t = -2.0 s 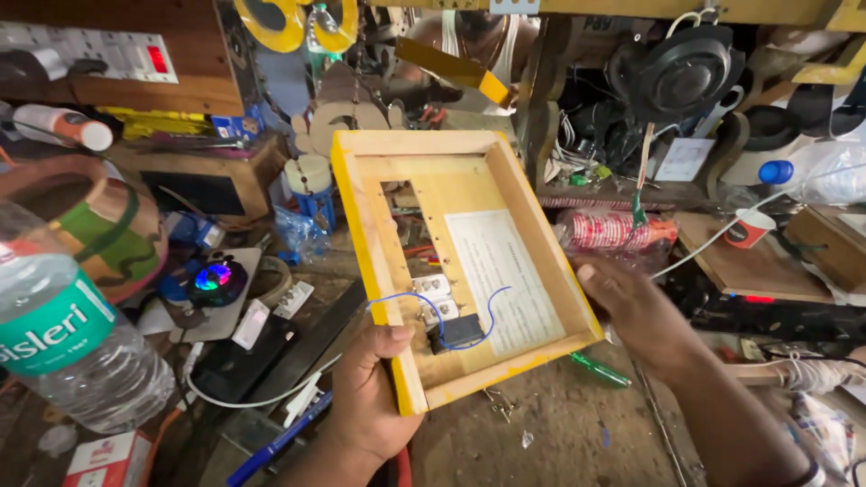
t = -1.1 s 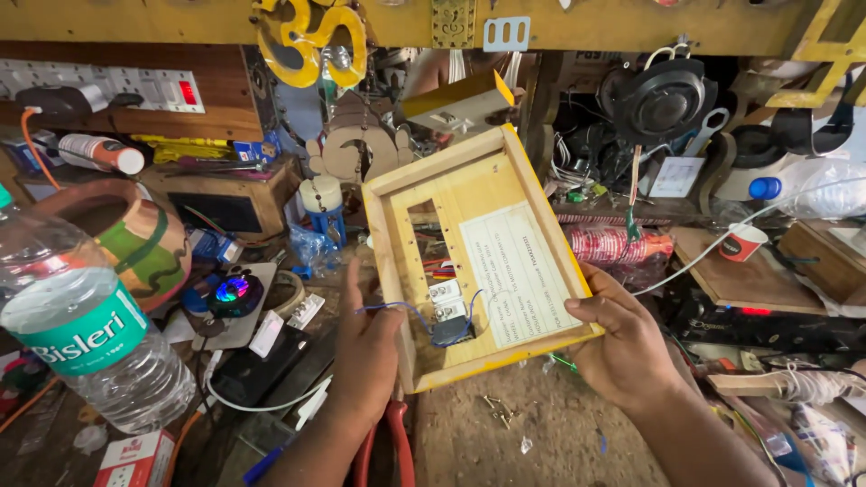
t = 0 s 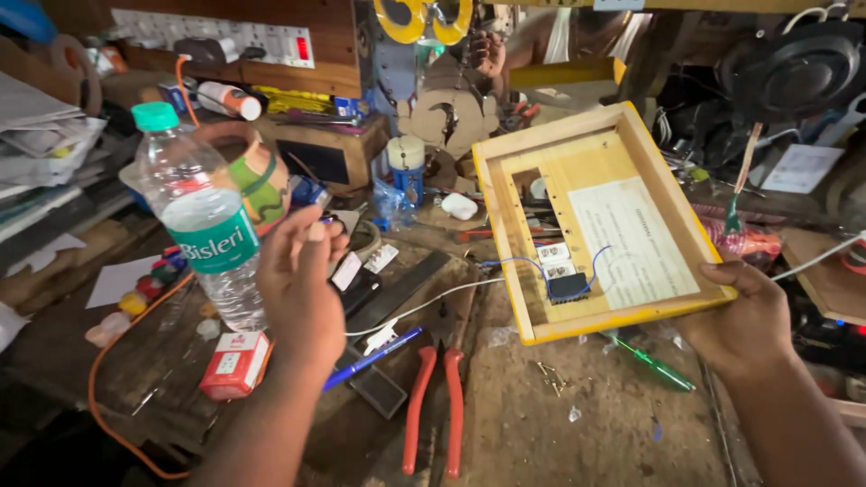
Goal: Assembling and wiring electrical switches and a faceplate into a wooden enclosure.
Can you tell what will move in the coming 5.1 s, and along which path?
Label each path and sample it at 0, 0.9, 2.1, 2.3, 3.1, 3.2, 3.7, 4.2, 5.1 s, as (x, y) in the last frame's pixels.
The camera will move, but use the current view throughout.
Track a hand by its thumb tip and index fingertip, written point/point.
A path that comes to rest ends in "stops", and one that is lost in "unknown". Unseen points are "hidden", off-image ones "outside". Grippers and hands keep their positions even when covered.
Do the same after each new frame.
wooden enclosure with yellow edges: (595, 227) (572, 244) (573, 235) (582, 226) (588, 233) (581, 239) (553, 271) (539, 283) (553, 248)
white electrical switch: (380, 338) hidden (391, 336) (386, 337) (456, 284) (461, 299) (493, 308) (513, 335) (519, 288)
left hand: (316, 230)/(317, 214) (390, 337)/(379, 335) (383, 342)/(392, 320) (386, 347)/(389, 327) (446, 280)/(461, 279) (461, 281)/(466, 290) (474, 308)/(479, 280) (523, 309)/(537, 291) (375, 254)/(494, 247)
right hand: (708, 264)/(669, 238) (683, 277)/(649, 241) (696, 276)/(661, 234) (698, 271)/(666, 231) (741, 278)/(684, 230) (742, 281)/(685, 236) (748, 299)/(697, 245) (736, 302)/(682, 246) (727, 287)/(688, 233)

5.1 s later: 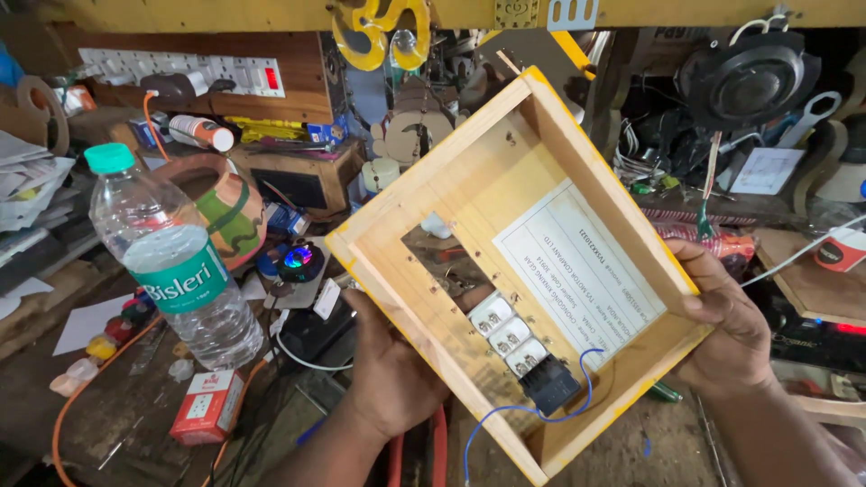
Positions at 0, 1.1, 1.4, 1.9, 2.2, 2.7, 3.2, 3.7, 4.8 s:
wooden enclosure with yellow edges: (522, 273) (491, 252) (491, 250) (488, 255) (442, 241) (421, 215) (531, 351) (522, 451) (477, 454)
white electrical switch: (491, 315) (461, 287) (462, 286) (457, 287) (423, 274) (412, 267) (433, 344) outside outside
left hand: (341, 291)/(463, 275) (427, 299)/(440, 276) (427, 301)/(437, 273) (423, 301)/(432, 269) (394, 290)/(407, 266) (409, 301)/(392, 269) (433, 416)/(430, 361) outside outside
right hand: (697, 304)/(656, 249) (642, 309)/(630, 259) (633, 313)/(621, 254) (624, 315)/(608, 254) (616, 292)/(595, 300) (540, 386)/(528, 378) (588, 329)/(586, 320) (596, 392)/(587, 375) outside

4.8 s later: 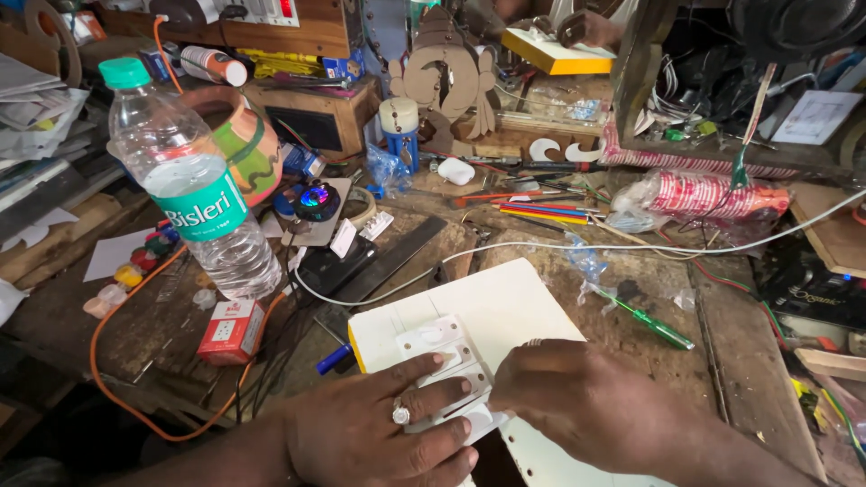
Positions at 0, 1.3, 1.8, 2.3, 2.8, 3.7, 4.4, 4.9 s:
wooden enclosure with yellow edges: (487, 372) (480, 393) (458, 395) (456, 402) (437, 389) (446, 389) (449, 389) (449, 396)
white electrical switch: (476, 419) (422, 426) (412, 415) (416, 412) (414, 413) (386, 421) (399, 415) (415, 414)
left hand: (444, 472)/(470, 457) (392, 478)/(420, 466) outside/(406, 461) (393, 461)/(397, 457) (393, 465)/(396, 458) (382, 467)/(392, 467) (386, 468)/(393, 472) (396, 457)/(396, 461)
right hand: (510, 423)/(498, 408) (585, 329)/(570, 319) (569, 342)/(566, 337) (578, 305)/(581, 295) (446, 417)/(434, 405) (410, 442)/(400, 439) (434, 445)/(407, 445) (501, 376)/(463, 348)

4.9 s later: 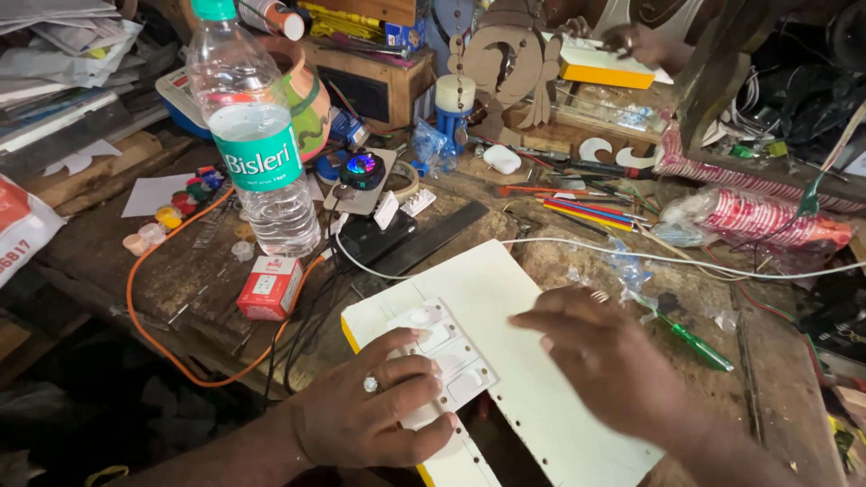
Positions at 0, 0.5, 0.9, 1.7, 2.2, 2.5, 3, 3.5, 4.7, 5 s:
wooden enclosure with yellow edges: (501, 372) (523, 359) (581, 216) (618, 186) (591, 192) (578, 194) (531, 165) (527, 166) (600, 225) (638, 259)
white electrical switch: (464, 384) (465, 336) (520, 240) (598, 183) (574, 184) (551, 184) (498, 161) (499, 163) (559, 214) (598, 245)
left hand: (439, 423)/(445, 427) (420, 390)/(439, 355) (510, 284)/(503, 248) (563, 227)/(575, 176) (534, 219)/(550, 176) (508, 209)/(534, 185) (449, 179)/(480, 153) (455, 183)/(487, 154) (511, 238)/(535, 229) (560, 262)/(581, 233)
right hand: (545, 361)/(509, 328) (631, 268)/(582, 264) (616, 262)/(632, 221) (667, 232)/(680, 202) (653, 239)/(665, 205) (648, 233)/(632, 218) (620, 313)/(610, 310) (613, 346)/(607, 328) (714, 238)/(709, 232) (630, 267)/(629, 262)

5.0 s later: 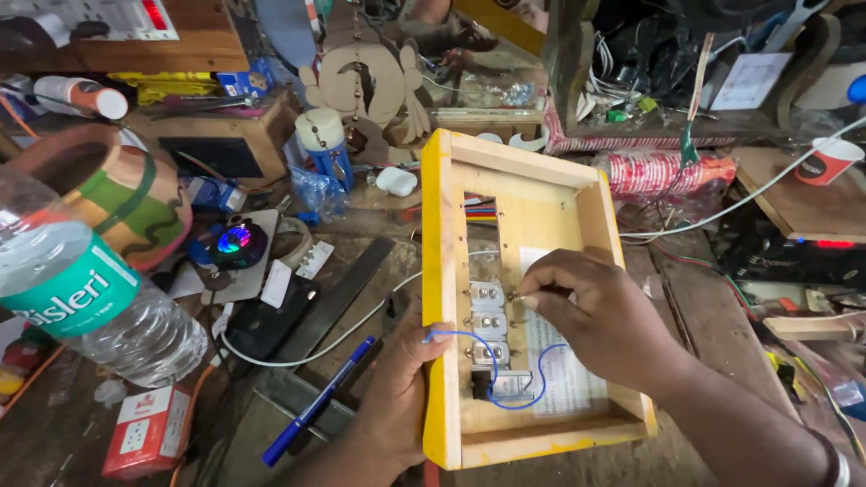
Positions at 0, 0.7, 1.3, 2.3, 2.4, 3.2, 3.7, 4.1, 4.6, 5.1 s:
right hand: (533, 300)/(531, 293) (524, 303)/(527, 295) (530, 309)/(517, 293) (526, 309)/(525, 299) (526, 312)/(527, 296) (558, 315)/(536, 307) (556, 315)/(536, 310) (558, 317)/(533, 307) (561, 318)/(532, 306) (557, 315)/(522, 295)

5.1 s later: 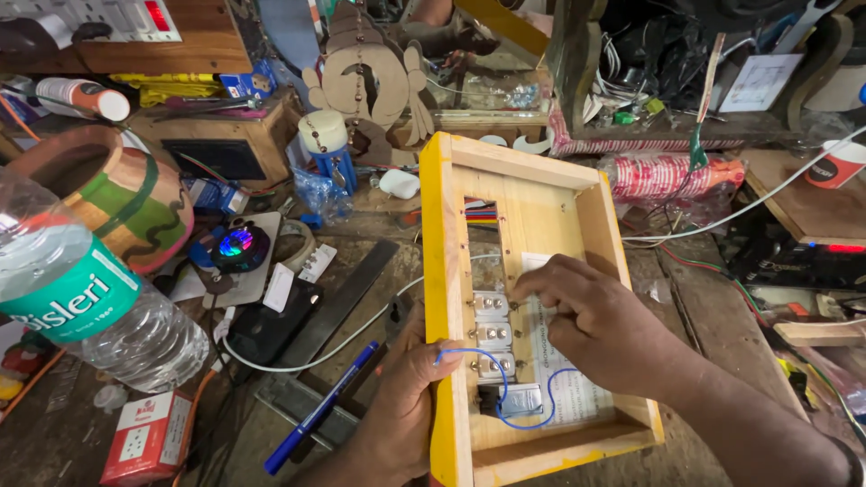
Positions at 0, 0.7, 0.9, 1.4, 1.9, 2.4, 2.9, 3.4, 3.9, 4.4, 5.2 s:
wooden enclosure with yellow edges: (532, 308) (534, 308) (533, 307) (535, 309) (533, 309) (533, 305) (532, 310) (461, 264) (389, 242) (402, 247) (530, 319)
white electrical switch: (490, 304) (491, 306) (491, 306) (490, 305) (486, 303) (490, 298) (488, 306) (413, 266) (362, 255) (373, 260) (481, 312)
left hand: (448, 352)/(473, 291) (447, 351)/(475, 283) (449, 351)/(473, 287) (446, 352)/(477, 281) (443, 337)/(479, 292) (445, 337)/(479, 294) (452, 322)/(499, 293) (355, 284)/(412, 254) (311, 279)/(343, 227) (322, 280)/(356, 227) (439, 324)/(488, 307)
right hand: (561, 320)/(525, 299) (547, 325)/(516, 302) (541, 326)/(522, 307) (545, 319)/(520, 304) (539, 329)/(516, 298) (599, 264)/(614, 197) (605, 262)/(612, 195) (627, 223)/(612, 214) (547, 367)/(531, 363) (544, 374)/(539, 369) (591, 286)/(584, 271)

